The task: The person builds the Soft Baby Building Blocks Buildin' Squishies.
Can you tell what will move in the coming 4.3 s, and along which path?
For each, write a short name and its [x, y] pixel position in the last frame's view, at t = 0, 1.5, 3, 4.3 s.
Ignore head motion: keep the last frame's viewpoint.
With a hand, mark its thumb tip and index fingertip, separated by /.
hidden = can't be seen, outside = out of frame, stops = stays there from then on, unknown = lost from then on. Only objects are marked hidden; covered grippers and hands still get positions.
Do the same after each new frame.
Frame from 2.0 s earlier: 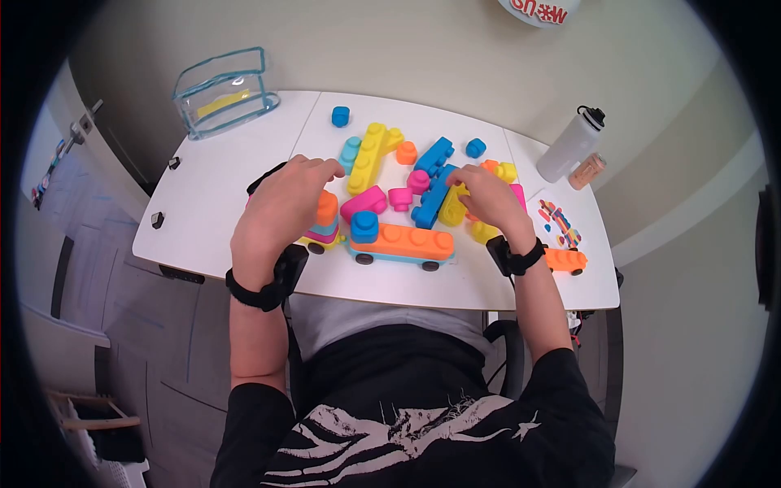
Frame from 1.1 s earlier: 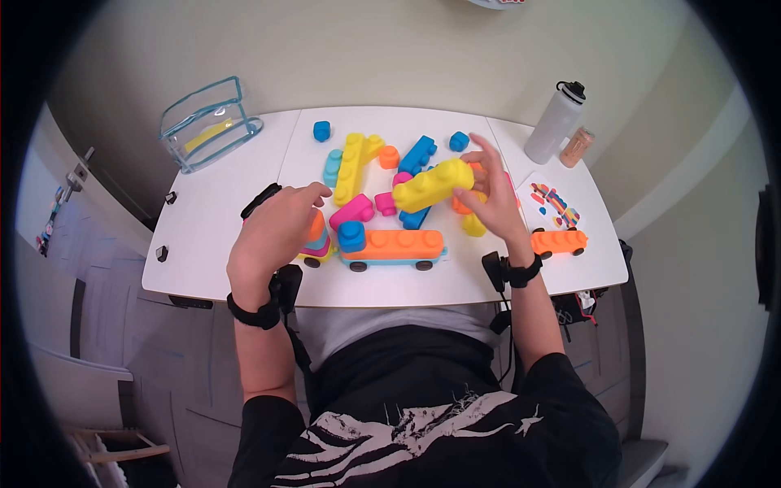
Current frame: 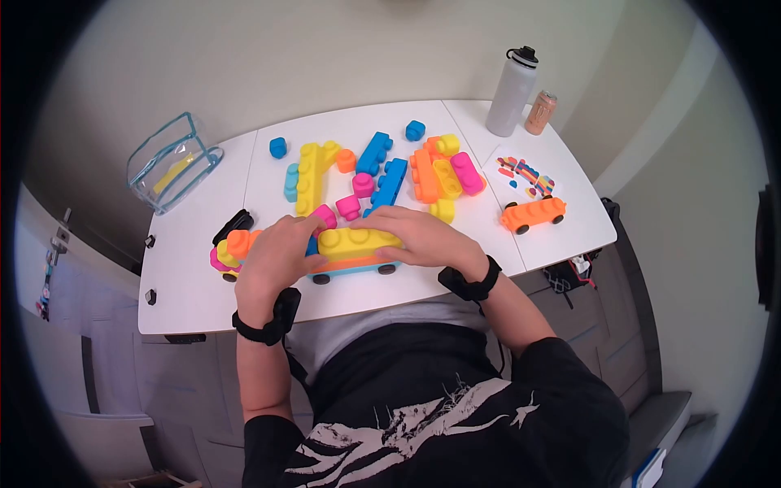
yellow three-stud block: [359, 240] [331, 256] stops
pink two-stud block: [467, 173] [464, 169] [296, 239] [288, 243]
teal wheeled block wagon: [355, 262] [352, 264] [327, 270] [327, 270]
left hand: [318, 260]/[317, 226] [300, 248]/[300, 214] [273, 237]/[277, 216] [269, 246]/[269, 216]
right hand: [379, 255]/[355, 221] [458, 180]/[468, 155] [317, 245]/[309, 218] [333, 219]/[316, 198]

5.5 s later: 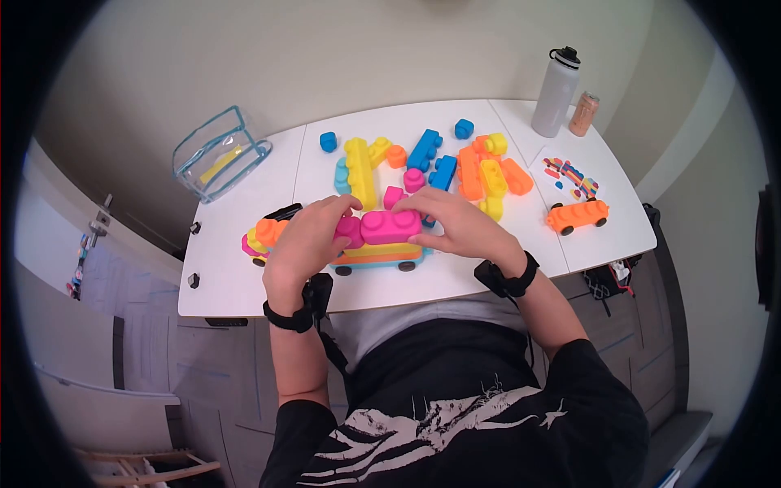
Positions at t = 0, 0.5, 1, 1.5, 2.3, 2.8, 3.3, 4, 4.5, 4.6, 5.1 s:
pink two-stud block: [347, 231] [348, 232] [345, 231] [346, 231] [326, 244] stops
blue four-stud block: [439, 181] [439, 181] [441, 190] [446, 183] [368, 211] [360, 214] [354, 213] [351, 219] [347, 219] stops
left hand: [348, 238]/[355, 205] [346, 240]/[365, 210] [349, 241]/[361, 210] [353, 239]/[361, 208] [327, 224]/[334, 180] [315, 231]/[312, 197] [307, 228]/[307, 197] [307, 237]/[302, 210] [306, 230]/[302, 195] [300, 225]/[300, 200] [297, 224]/[292, 187]
right hand: [413, 237]/[398, 204] [418, 233]/[402, 206] [438, 225]/[420, 200] [438, 222]/[437, 204] [429, 220]/[408, 208] [404, 229]/[389, 196] [400, 226]/[385, 193] [396, 228]/[381, 197] [398, 227]/[382, 198] [397, 227]/[382, 200] [395, 151]/[388, 140]

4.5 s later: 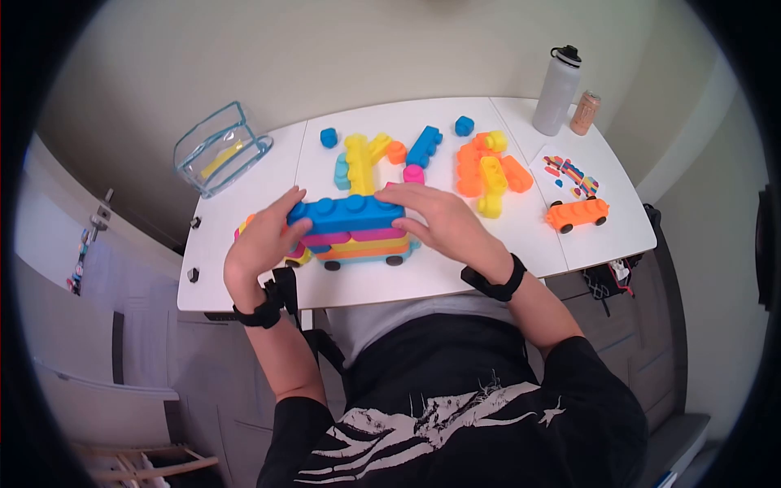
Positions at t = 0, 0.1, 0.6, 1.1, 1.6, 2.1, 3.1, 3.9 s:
orange single-stud block: [397, 152] [397, 152] [397, 152] [394, 153] [320, 183] [275, 199] [290, 211] hidden
left hand: [306, 224]/[303, 189] [300, 219]/[301, 195] [297, 218]/[293, 181] [288, 230]/[276, 178] [317, 204]/[295, 157] [287, 204]/[274, 174] [282, 217]/[277, 185] [329, 204]/[329, 176]
right hand: [397, 222]/[382, 193] [397, 222]/[382, 195] [396, 147]/[389, 136] [399, 142]/[391, 139] [331, 179]/[327, 154] [367, 219]/[350, 182] [473, 211]/[471, 192] [557, 229]/[554, 210]

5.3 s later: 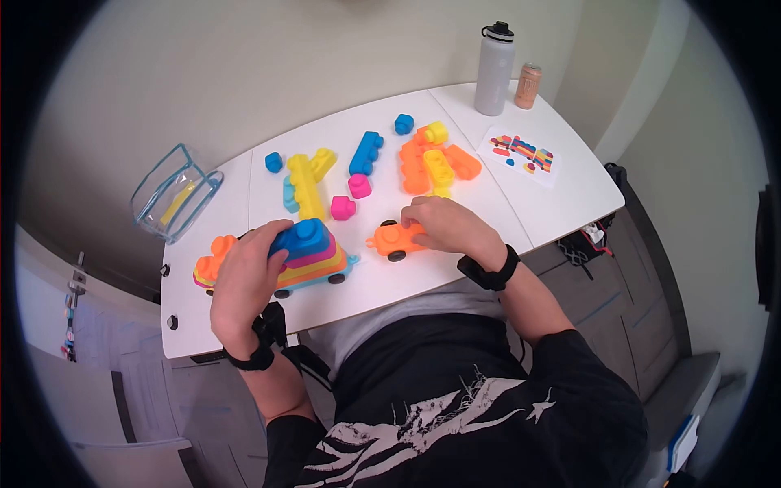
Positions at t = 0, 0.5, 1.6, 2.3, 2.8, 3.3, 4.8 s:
blue four-stud block: [295, 240] [287, 246] [286, 246] [281, 247] [282, 248] [261, 253] [261, 253]
orange wheeled base: [409, 238] [380, 249] [388, 247] [394, 251] stops
blue three-stud block: [366, 154] [366, 154] [366, 154] [363, 154] [349, 122] [362, 188] [381, 239]
teal wheeled block wagon: [311, 278] [299, 282] [300, 282] [283, 289] stops
left hand: [277, 250]/[285, 221] [276, 259]/[278, 225] [285, 263]/[280, 228] [285, 267]/[278, 226] [281, 268]/[275, 228] [349, 221]/[333, 183] [373, 261]/[375, 216]
right hand: [421, 234]/[413, 225] [394, 244]/[384, 234] [386, 245]/[377, 232] [367, 163]/[347, 157] [346, 135]/[350, 109] [384, 180]/[376, 157] [435, 145]/[425, 125]

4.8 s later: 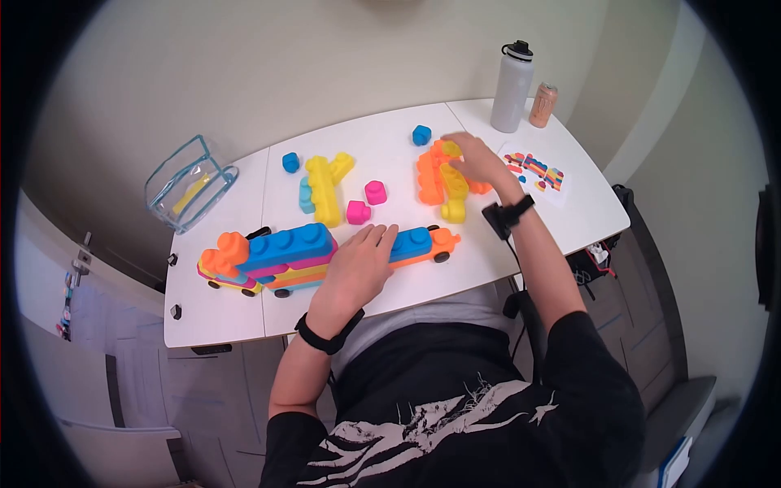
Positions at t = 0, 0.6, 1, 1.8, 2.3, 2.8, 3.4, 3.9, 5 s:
yellow single-stud block: [450, 148] [459, 146] [452, 206] [436, 232] [443, 243] stops
orange two-stud block: [478, 183] [478, 183] [478, 183] [478, 183] [478, 177] [463, 179] [422, 226] [429, 228] [430, 229]
left hand: [387, 266]/[392, 222] [383, 280]/[387, 239] [382, 281]/[386, 240] [379, 276]/[377, 245] [377, 277]/[374, 242] [376, 270]/[377, 231] [403, 239]/[403, 212] [410, 240]/[410, 212] [397, 246]/[403, 206]
right hand: [452, 157]/[444, 137] [455, 151]/[460, 133] [451, 214]/[451, 192] [433, 239]/[436, 219] [479, 184]/[488, 161] [476, 186]/[473, 164] [441, 209]/[432, 201] [450, 210]/[440, 206] [446, 156]/[447, 151]

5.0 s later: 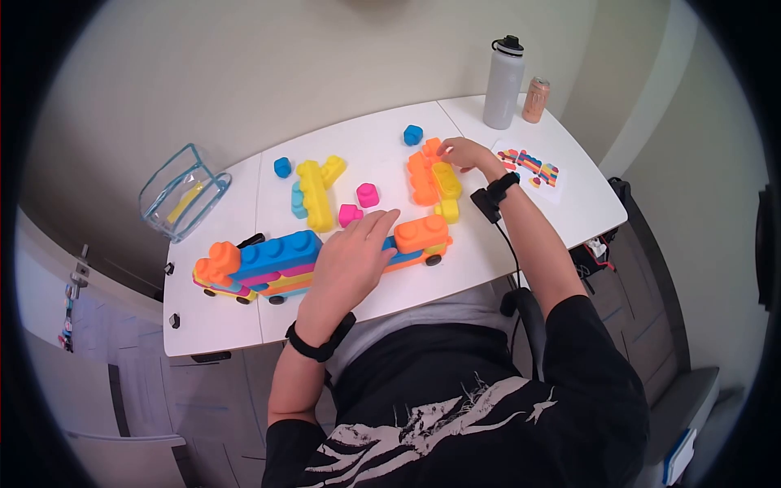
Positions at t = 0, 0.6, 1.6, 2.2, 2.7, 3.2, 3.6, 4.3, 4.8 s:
orange two-stud block: [434, 150] [410, 149] [376, 242] [381, 242] [381, 244] [383, 244] [380, 243] [380, 251] [380, 251]
yellow two-stud block: [445, 181] [445, 181] [445, 181] [445, 181] [445, 181] [445, 181] [451, 179] [398, 216] [378, 236]
left hand: [389, 250]/[394, 210] [368, 245]/[369, 210] [368, 255]/[372, 219] [374, 255]/[376, 214] [373, 257]/[372, 214] [376, 258]/[380, 222] [366, 259]/[372, 221] [373, 235]/[371, 202] [359, 249]/[369, 212]
right hand: [439, 155]/[439, 150] [426, 158]/[417, 146] [424, 234]/[410, 215] [425, 235]/[413, 216] [421, 226]/[412, 210] [460, 193]/[453, 180] [460, 192]/[454, 181] [411, 208]/[403, 211] [454, 214]/[448, 193]

